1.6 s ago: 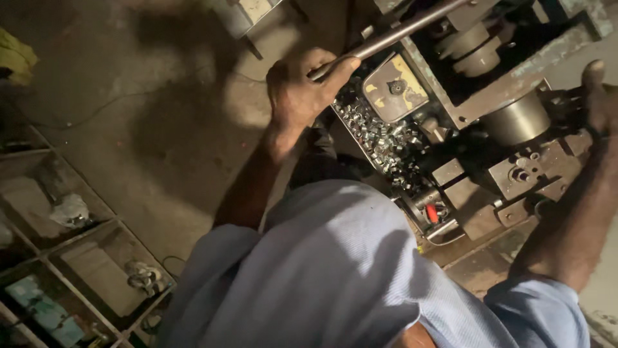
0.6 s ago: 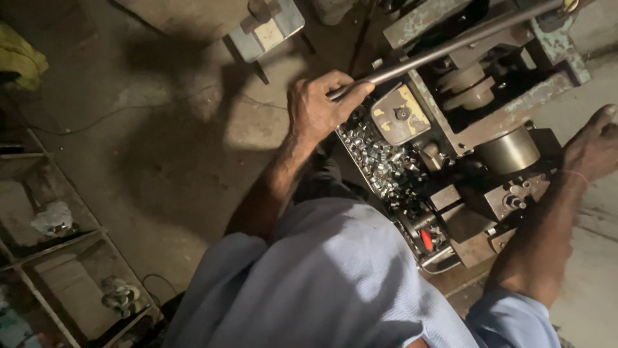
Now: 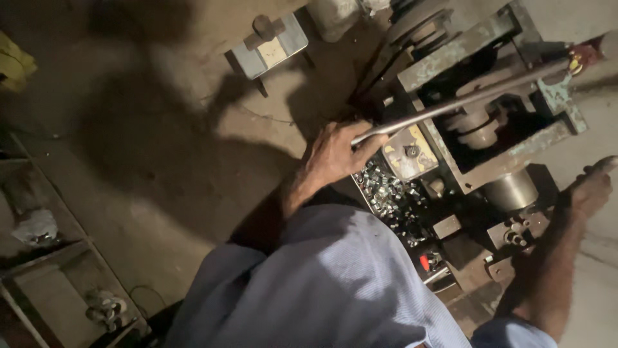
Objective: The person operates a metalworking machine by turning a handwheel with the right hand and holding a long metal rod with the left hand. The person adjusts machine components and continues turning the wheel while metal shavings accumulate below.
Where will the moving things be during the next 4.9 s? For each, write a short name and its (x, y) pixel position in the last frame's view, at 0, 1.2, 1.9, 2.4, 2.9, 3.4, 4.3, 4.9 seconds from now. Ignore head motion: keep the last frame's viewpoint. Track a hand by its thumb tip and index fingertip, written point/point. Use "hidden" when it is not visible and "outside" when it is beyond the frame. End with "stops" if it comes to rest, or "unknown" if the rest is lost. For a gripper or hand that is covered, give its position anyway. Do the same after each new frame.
long steel lever rod: (464, 101) (476, 112) (468, 114) (482, 84) (478, 67) (473, 69) (413, 82) (410, 79)
left hand: (383, 138)/(375, 133) (385, 193)/(392, 143) (394, 172)/(403, 135) (388, 127)/(392, 113) (394, 110)/(390, 94) (393, 112)/(389, 88) (390, 111)/(385, 81) (390, 107)/(389, 80)
right hand: outside/(584, 169) (605, 149)/(573, 166) (609, 146)/(574, 162) (616, 144)/(579, 160) (616, 138)/(586, 153) (616, 139)/(580, 154) (609, 134)/(578, 146) (610, 132)/(575, 146)

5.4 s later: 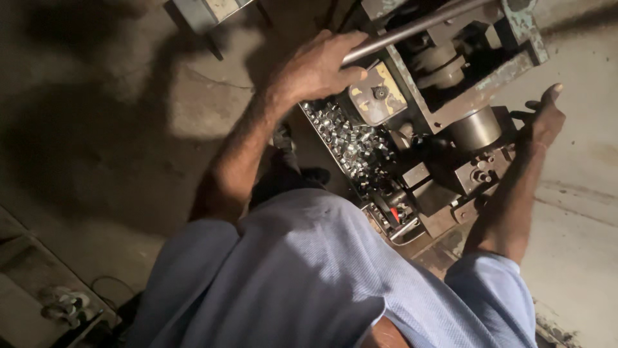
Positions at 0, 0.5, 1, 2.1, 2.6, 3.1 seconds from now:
long steel lever rod: (435, 17) (438, 18) (434, 13) hidden hidden (372, 52)
left hand: (359, 76)/(359, 35) (360, 81)/(357, 42) (366, 74)/(357, 4) (353, 76)/(352, 71) (361, 79)/(349, 70) (370, 82)/(349, 36)
right hand: (561, 84)/(534, 101) (560, 81)/(532, 102) (567, 78)/(536, 97) (560, 95)/(548, 99) (561, 96)/(552, 100) (556, 95)/(542, 105)

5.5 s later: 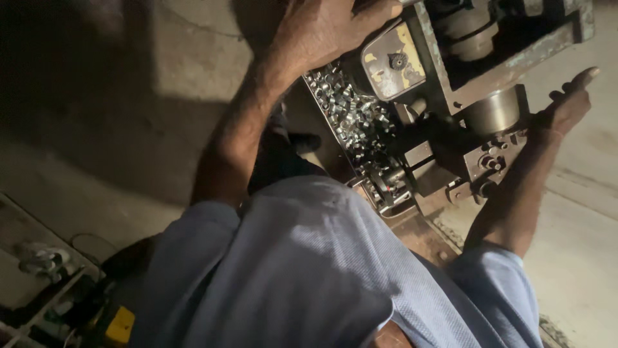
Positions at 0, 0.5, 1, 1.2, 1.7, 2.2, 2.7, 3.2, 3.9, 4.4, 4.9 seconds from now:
steel feed lever with round hub: hidden hidden (515, 199) (523, 199) (520, 190) (512, 178) (513, 181) (514, 184) (546, 208) (510, 240) (510, 240)
small shiny metal bushing: hidden hidden hidden hidden (485, 109) (485, 109) (485, 109) (485, 109) (485, 109) (471, 107) (466, 101)
right hand: (599, 69)/(568, 78) (583, 67)/(573, 68) (544, 152)/(562, 149) (496, 171)/(515, 172) (489, 175)/(498, 180) (493, 167)/(494, 171) (494, 165)/(480, 178) (492, 167)/(470, 181) (478, 172)/(486, 173) (450, 120)/(464, 109) (446, 119)/(453, 104)

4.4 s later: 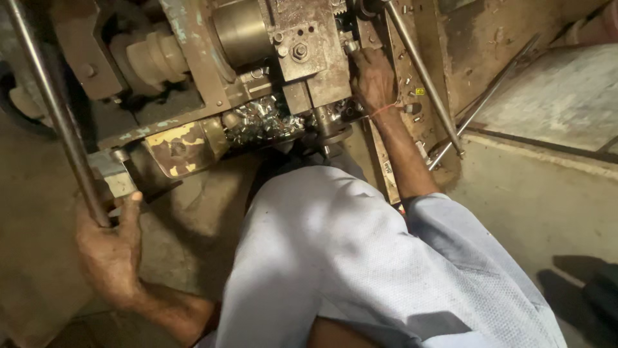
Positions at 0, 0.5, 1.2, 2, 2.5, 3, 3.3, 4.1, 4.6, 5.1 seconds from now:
long steel lever rod: (53, 106) (69, 117) (81, 113) (103, 128) (62, 156) (57, 152) (31, 159) (65, 191) (79, 204) (71, 196)
round metal handwheel: (326, 135) (326, 135) (326, 135) (326, 135) (326, 135) (326, 135) (321, 159) (311, 172) (315, 180) (319, 170)
small shiny metal bushing: (351, 46) (345, 48) (352, 26) hidden hidden hidden hidden hidden hidden hidden
left hand: (139, 198)/(95, 186) (149, 197)/(116, 194) (146, 198)/(123, 205) (149, 193)/(109, 193) (134, 223)/(86, 215) (117, 250)/(90, 223) (106, 261)/(89, 235) (51, 310)/(58, 292) (26, 333)/(59, 305) (25, 342)/(65, 325)
right hand: (357, 69)/(352, 52) (355, 71)/(345, 59) (361, 43)/(362, 17) (372, 95)/(368, 87) (356, 172)/(351, 173) (322, 168)/(324, 160) (305, 149)/(312, 159) (300, 169)/(306, 169) (304, 170)/(310, 170) (309, 167)/(314, 167)

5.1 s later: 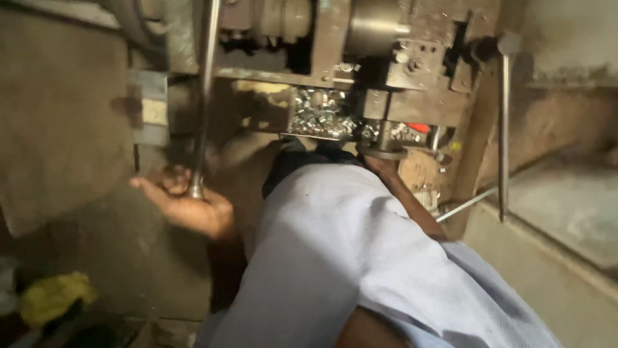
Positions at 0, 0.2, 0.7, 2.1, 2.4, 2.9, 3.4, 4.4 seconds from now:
long steel lever rod: (207, 77) (224, 63) (197, 55) (165, 73) (167, 71) (174, 70) (180, 73) (171, 67)
round metal handwheel: (381, 151) (389, 156) (388, 163) (402, 166) (409, 160) (406, 173) (411, 168) (408, 163)
left hand: (134, 182)/(161, 184) (152, 175)/(179, 171) (98, 174)/(130, 168) (50, 202)/(85, 188) (47, 197)/(87, 187) (55, 188)/(69, 177) (56, 193)/(89, 182) (54, 195)/(90, 188)
right hand: (365, 148)/(368, 150) (371, 149)/(372, 151) (388, 166)/(389, 171) (373, 173)/(365, 164) (372, 169)/(371, 172) (378, 189)/(371, 195) (381, 178)/(374, 179) (446, 173)/(422, 190)

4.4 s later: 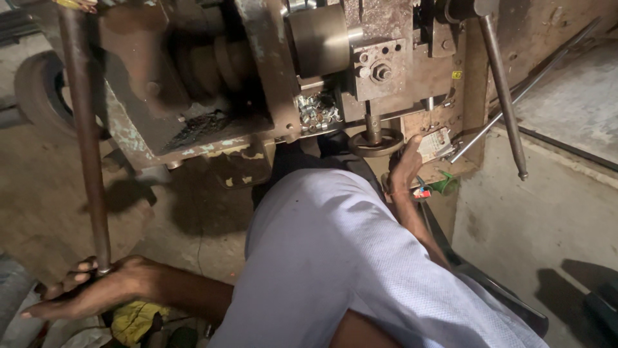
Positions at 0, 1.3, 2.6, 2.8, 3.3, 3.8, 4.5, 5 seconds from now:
round metal handwheel: (376, 143) (378, 141) (376, 140) (373, 139) (374, 136) stops
left hand: (33, 315)/(66, 289) (34, 309)/(59, 273) (32, 300)/(56, 273) (32, 304)/(66, 280) (38, 308)/(72, 282) (31, 315)/(57, 282) (37, 310)/(24, 304) (30, 316)/(57, 280)
right hand: (420, 137)/(400, 160) (356, 164)/(356, 164) (356, 157)/(355, 165) (406, 135)/(384, 152) (413, 124)/(400, 146) (367, 131)/(366, 130) (343, 145)/(346, 150) (356, 149)/(354, 158)

